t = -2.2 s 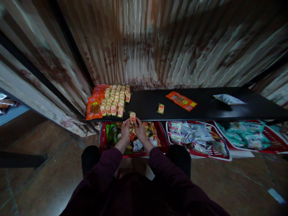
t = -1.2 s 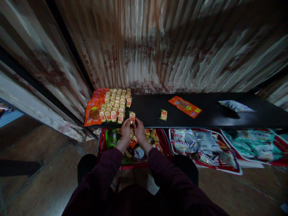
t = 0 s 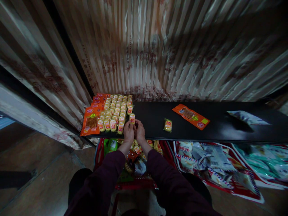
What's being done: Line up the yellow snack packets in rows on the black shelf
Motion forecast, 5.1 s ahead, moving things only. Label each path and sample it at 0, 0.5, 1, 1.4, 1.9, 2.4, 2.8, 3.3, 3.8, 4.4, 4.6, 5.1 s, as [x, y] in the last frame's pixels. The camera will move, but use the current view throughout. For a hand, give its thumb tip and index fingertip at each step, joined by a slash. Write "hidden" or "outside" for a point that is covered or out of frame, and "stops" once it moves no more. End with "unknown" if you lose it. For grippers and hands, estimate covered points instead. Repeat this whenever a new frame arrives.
yellow snack packet with red label: [132, 119] [132, 116] [130, 115] [130, 114] stops
left hand: [132, 124]/[132, 122] [133, 122]/[132, 118] [133, 120]/[131, 116] [132, 119]/[131, 116] [132, 118]/[131, 116] [131, 116]/[130, 114] stops
right hand: [135, 126]/[134, 121] [134, 123]/[134, 118] [133, 120]/[133, 117] [133, 120]/[132, 117] [133, 118]/[134, 113] [131, 115]/[133, 109] [130, 115]/[131, 108] [131, 115]/[132, 108] [132, 116]/[134, 110] [131, 117]/[132, 111] stops

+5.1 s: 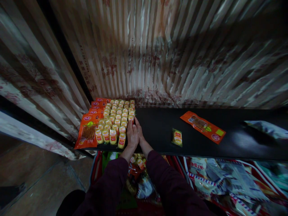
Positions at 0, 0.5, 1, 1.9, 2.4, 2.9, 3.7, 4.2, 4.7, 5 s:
left hand: [134, 125]/[132, 120] [134, 129]/[132, 124] [136, 149]/[138, 143] [122, 183]/[124, 181] [125, 185]/[125, 185] [119, 173]/[119, 162] [127, 166]/[128, 156] [127, 171]/[130, 163] [128, 174]/[131, 166] [129, 175]/[131, 167]
right hand: [133, 125]/[133, 118] [135, 127]/[136, 119] [137, 146]/[134, 138] [126, 188]/[122, 181] [125, 179]/[124, 176] [127, 178]/[127, 168] [128, 168]/[130, 166] [131, 168]/[131, 165] unknown

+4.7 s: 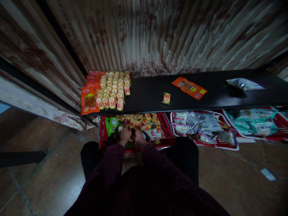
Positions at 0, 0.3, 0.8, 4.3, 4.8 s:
left hand: [129, 130]/[131, 125] [129, 130]/[131, 126] [132, 129]/[133, 125] [133, 128]/[133, 127] [136, 131]/[135, 127]

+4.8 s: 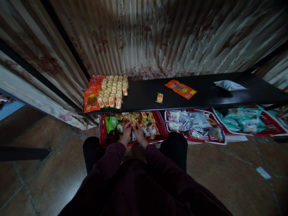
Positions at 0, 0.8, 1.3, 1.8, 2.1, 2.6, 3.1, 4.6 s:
yellow snack packet with red label: [133, 122] [134, 122] [134, 119] [134, 114] [133, 110] [131, 104] [130, 99] [126, 95]
left hand: [133, 127]/[132, 123] [134, 127]/[132, 123] [134, 125]/[132, 120] [132, 121]/[131, 116] [131, 116]/[130, 112] [128, 109]/[129, 106] [127, 105]/[128, 102] [128, 98]/[127, 96]
right hand: [133, 125]/[132, 125] [135, 125]/[134, 122] [136, 123]/[136, 119] [136, 119]/[136, 115] [135, 114]/[134, 111] [133, 108]/[133, 105] [131, 103]/[131, 99] [129, 100]/[128, 96]

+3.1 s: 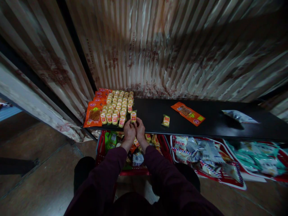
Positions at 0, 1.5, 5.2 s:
yellow snack packet with red label: [134, 117] [130, 112] [129, 112]
left hand: [131, 125]/[132, 121] [132, 117]/[131, 114] [122, 150]/[123, 152]
right hand: [135, 123]/[135, 118] [133, 118]/[132, 114] [124, 155]/[122, 153]

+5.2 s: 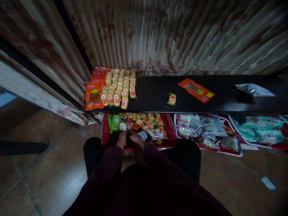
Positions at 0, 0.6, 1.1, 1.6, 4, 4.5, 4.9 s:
left hand: [126, 130]/[128, 132] [127, 132]/[127, 131] [128, 135]/[128, 130] [129, 132]/[130, 127] [127, 131]/[127, 130] [131, 131]/[130, 127] [135, 130]/[134, 123]
right hand: [129, 134]/[127, 132] [133, 132]/[133, 129] [133, 133]/[132, 128] [133, 130]/[133, 126] [130, 134]/[129, 130] [133, 134]/[131, 128] [136, 130]/[134, 124]

